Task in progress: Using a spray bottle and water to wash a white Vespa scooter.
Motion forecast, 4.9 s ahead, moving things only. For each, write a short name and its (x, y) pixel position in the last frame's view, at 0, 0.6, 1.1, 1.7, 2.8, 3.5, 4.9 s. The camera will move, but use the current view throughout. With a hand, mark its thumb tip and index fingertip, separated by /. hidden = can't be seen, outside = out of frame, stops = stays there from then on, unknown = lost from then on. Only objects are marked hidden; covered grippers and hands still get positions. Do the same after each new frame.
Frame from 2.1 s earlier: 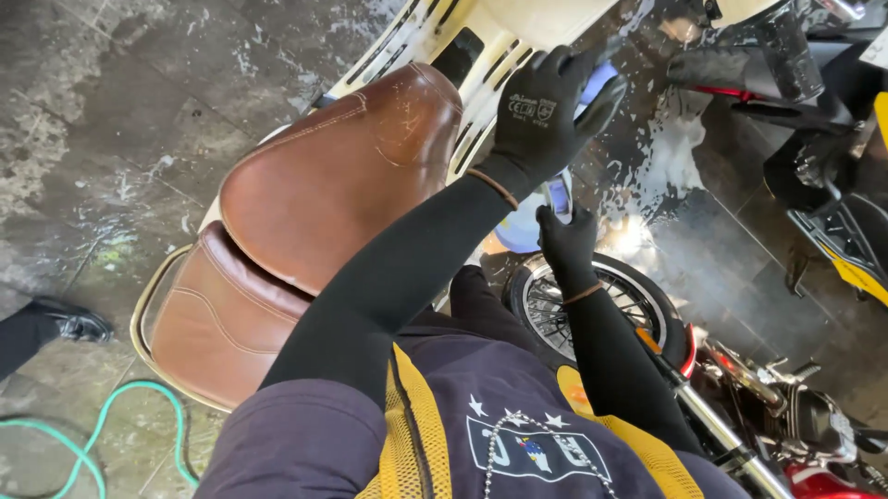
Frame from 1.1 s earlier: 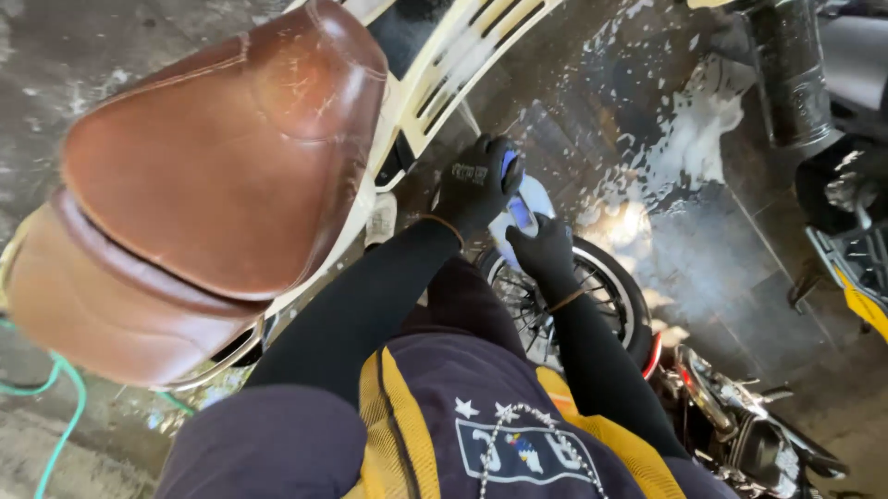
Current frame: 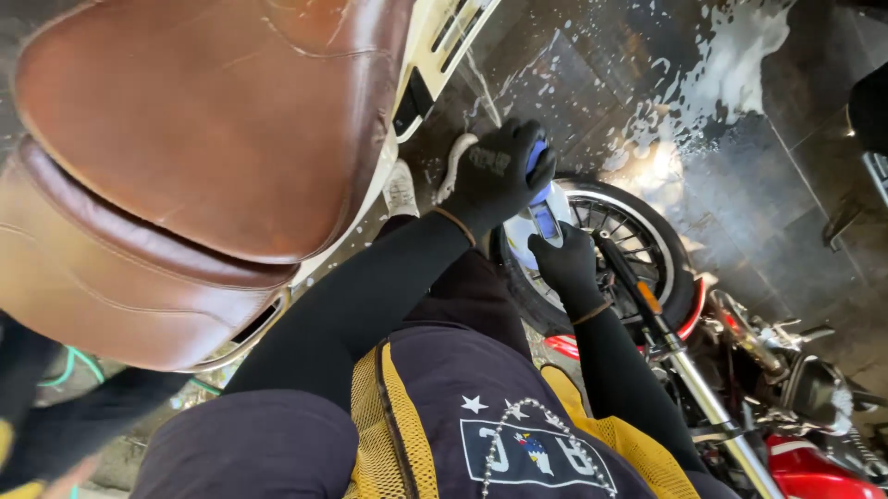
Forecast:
white and purple pump spray bottle: (538, 219) (504, 265) (532, 256) (571, 247) (537, 143) (539, 139) (631, 223)
left hand: (550, 155)/(539, 132) (538, 203)/(529, 184) (596, 190)/(582, 170) (641, 169)/(624, 145) (493, 138)/(482, 127) (511, 148)/(501, 137) (730, 187)/(725, 163)
right hand: (531, 238)/(539, 230) (508, 275)/(515, 271) (534, 262)/(539, 258) (565, 260)/(570, 262) (514, 192)/(528, 180) (525, 191)/(537, 184) (593, 229)/(603, 221)

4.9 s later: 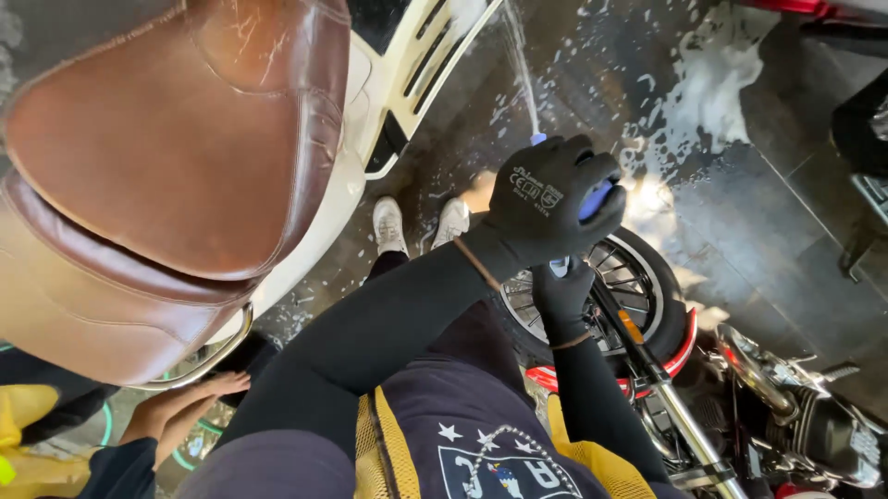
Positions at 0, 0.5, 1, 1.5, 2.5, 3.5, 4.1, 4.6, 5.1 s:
white and purple pump spray bottle: (558, 243) (610, 256) (547, 212) (433, 128) (475, 349) (414, 317) (344, 365) (290, 401) (241, 433)
left hand: (618, 201)/(609, 177) (694, 220)/(693, 171) (657, 141)/(647, 73) (469, 12)/outside (457, 348)/(440, 321) (348, 356)/(336, 341) (309, 409)/(299, 401) (258, 453)/(245, 450) (198, 482)/(184, 483)
right hand: (538, 252)/(550, 244) (580, 253)/(581, 247) (532, 203)/(534, 205) (434, 132)/(464, 126) (481, 356)/(499, 339) (438, 325)/(449, 318) (380, 377)/(387, 373) (332, 410)/(335, 403) (293, 430)/(293, 424)

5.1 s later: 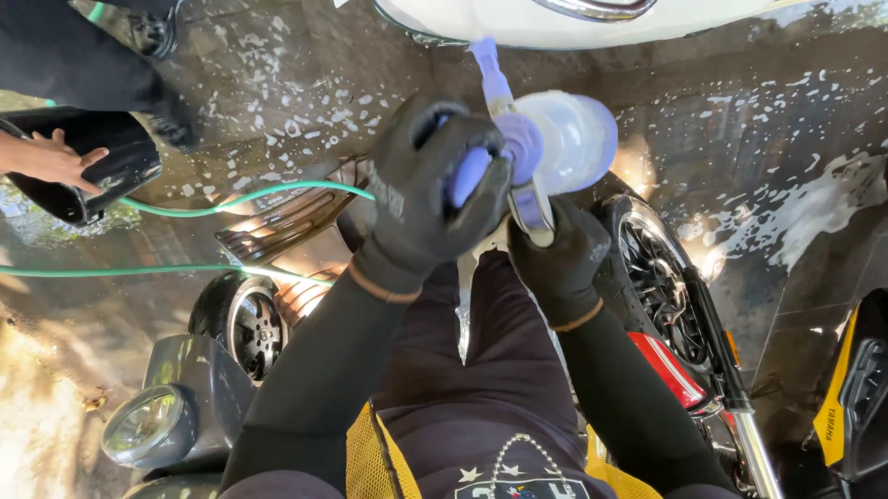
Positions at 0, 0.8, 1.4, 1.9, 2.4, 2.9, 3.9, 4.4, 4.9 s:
white and purple pump spray bottle: (549, 144) (541, 198) (637, 265) (580, 291) (558, 301) (533, 333) (545, 314) (547, 320) (555, 334)
left hand: (497, 157)/(486, 135) (488, 192)/(477, 178) (596, 273)/(589, 260) (585, 286)/(577, 275) (564, 307)/(555, 288) (563, 339)/(556, 315) (519, 335)/(515, 326) (512, 345)/(509, 338) (537, 352)/(538, 346)
right hand: (511, 213)/(532, 202) (520, 238)/(537, 232) (588, 291)/(605, 290) (547, 308)/(558, 302) (537, 308)/(549, 302) (522, 339)/(527, 327) (509, 343)/(530, 331) (504, 348)/(519, 336) (517, 351)/(528, 345)

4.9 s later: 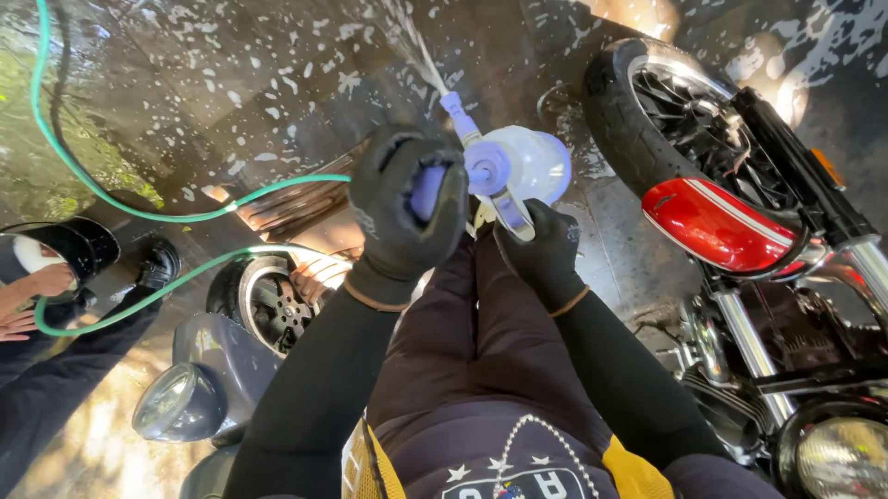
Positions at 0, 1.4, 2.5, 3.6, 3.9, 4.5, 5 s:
white and purple pump spray bottle: (513, 166) (600, 162) (619, 186) (371, 141) (283, 87) outside outside
left hand: (458, 168)/(454, 158) (634, 171)/(631, 146) (678, 143)/(671, 120) (303, 77)/(276, 50) outside unknown
right hand: (495, 223)/(508, 212) (539, 215)/(555, 208) (582, 194)/(594, 190) (379, 188)/(400, 175) (326, 108)/(348, 127) outside outside

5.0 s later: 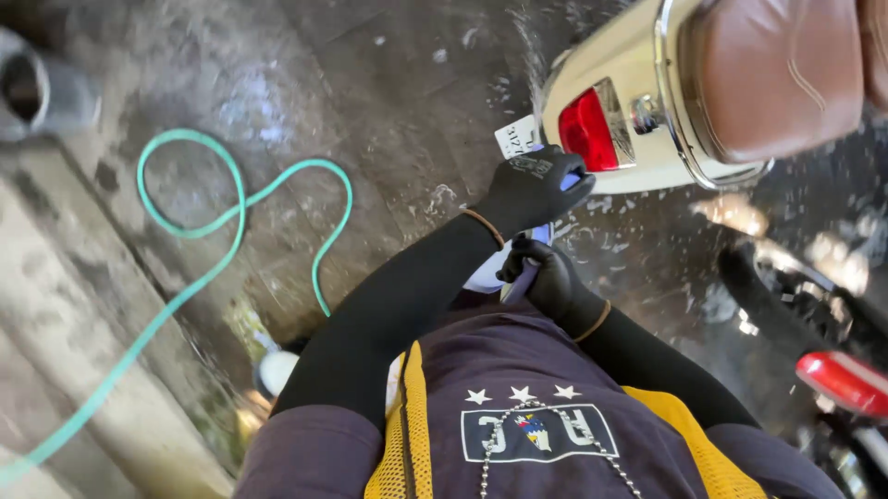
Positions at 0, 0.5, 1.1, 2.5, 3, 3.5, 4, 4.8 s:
white and purple pump spray bottle: (506, 252) (460, 100) (447, 118) outside outside outside outside (462, 134)
left hand: (591, 179)/(577, 165) (537, 60)/(535, 37) (445, 79)/(483, 66) (213, 32)/(242, 36) outside outside outside (499, 18)/(498, 26)
right hand: (523, 240)/(515, 248) (467, 111)/(449, 134) (416, 109)/(392, 133) (197, 12)/outside outside outside outside (430, 74)/(419, 104)

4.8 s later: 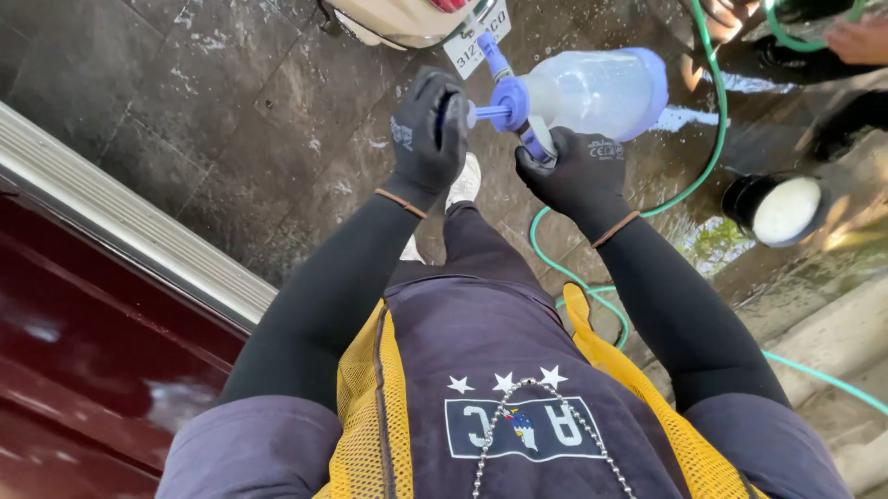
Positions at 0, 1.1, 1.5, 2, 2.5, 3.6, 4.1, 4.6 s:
white and purple pump spray bottle: (580, 97) outside outside outside (467, 153) (406, 267) (323, 242) (221, 216)
left hand: (461, 103)/(463, 101) (541, 8)/outside outside outside (398, 111)/(398, 93) (392, 295)/(385, 269) (332, 295)/(325, 259) (240, 263)/(250, 253)
right hand: (517, 155)/(542, 155) (566, 61)/(593, 58) (545, 25)/(578, 27) (455, 46)/(491, 38) (423, 172)/(456, 177) (420, 288)/(403, 288) (331, 270)/(312, 258) (217, 223)/(258, 177)

